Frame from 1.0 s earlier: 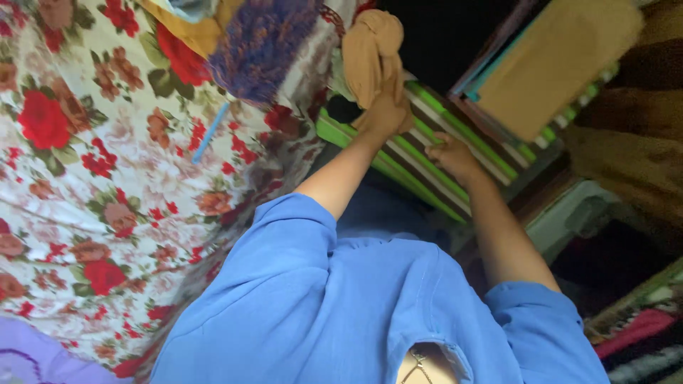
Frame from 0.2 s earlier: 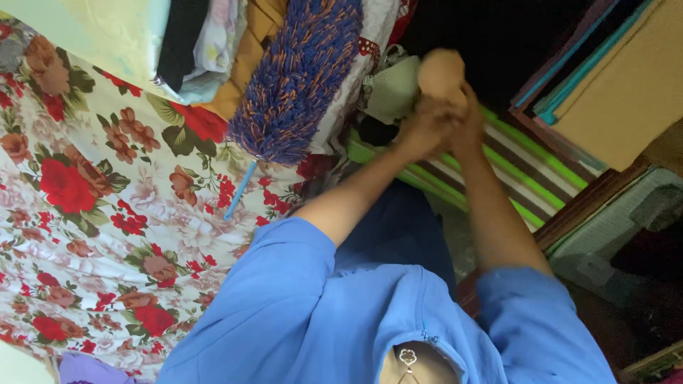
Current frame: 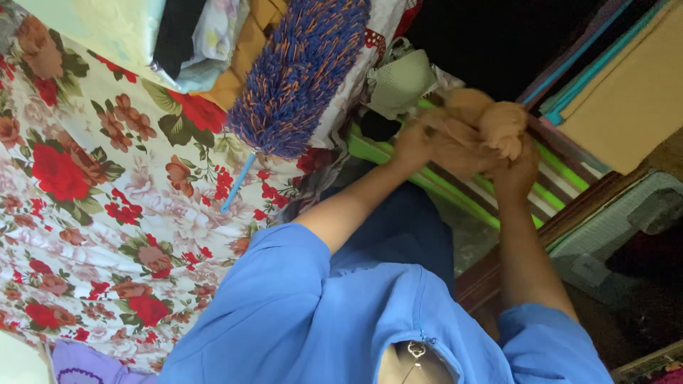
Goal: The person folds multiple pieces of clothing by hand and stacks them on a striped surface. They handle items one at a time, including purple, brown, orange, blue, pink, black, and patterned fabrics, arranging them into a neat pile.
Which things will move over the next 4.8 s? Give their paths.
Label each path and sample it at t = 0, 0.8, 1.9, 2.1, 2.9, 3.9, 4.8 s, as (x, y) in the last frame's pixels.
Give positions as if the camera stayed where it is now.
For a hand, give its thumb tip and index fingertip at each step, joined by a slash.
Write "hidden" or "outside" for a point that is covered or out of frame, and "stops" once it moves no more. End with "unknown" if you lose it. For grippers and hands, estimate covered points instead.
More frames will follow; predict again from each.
bundle of pale green bra, small notebook and socks: (400, 85) (407, 85) (410, 94) (411, 117) (292, 144) (157, 128) (143, 143)
purple fluffy duster with blue handle: (297, 79) (297, 79) (297, 79) (297, 79) (297, 79) (297, 79) (296, 28)
left hand: (445, 130)/(442, 113) (396, 87)/(376, 84) (402, 93)/(394, 110) (404, 119)/(396, 130) (272, 187)/(278, 144) (133, 143)/(100, 147) (278, 185)/(272, 154)
right hand: (503, 152)/(519, 129) (451, 91)/(451, 96) (427, 83)/(425, 103) (431, 117)/(431, 127) (332, 138)/(337, 113) (193, 131)/(230, 103) (240, 179)/(231, 143)

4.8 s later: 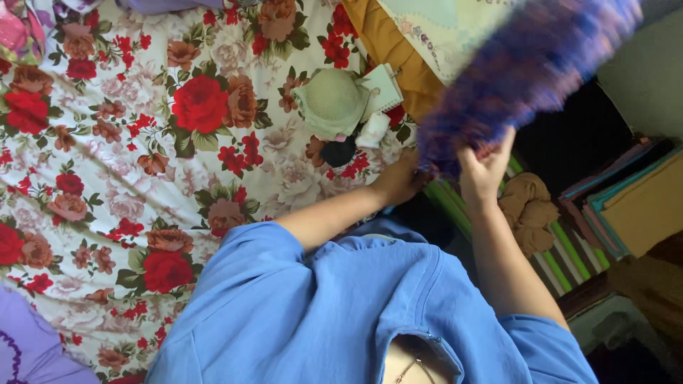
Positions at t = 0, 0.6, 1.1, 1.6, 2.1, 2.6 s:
tan knotted scarf: (528, 211) (528, 211) (514, 207) (522, 204) (576, 178) (503, 169)
purple fluffy duster with blue handle: (523, 80) (361, 60) stops
left hand: (427, 174)/(426, 153) (441, 131)/(415, 110) (512, 205)/(500, 183) (526, 192)/(516, 177) (620, 156)/(569, 161) (505, 171)/(496, 162)
right hand: (458, 144)/(502, 113) (469, 190)/(480, 171) (501, 230)/(508, 225) (527, 200)/(549, 198) (604, 187)/(606, 168) (537, 166)/(528, 158)

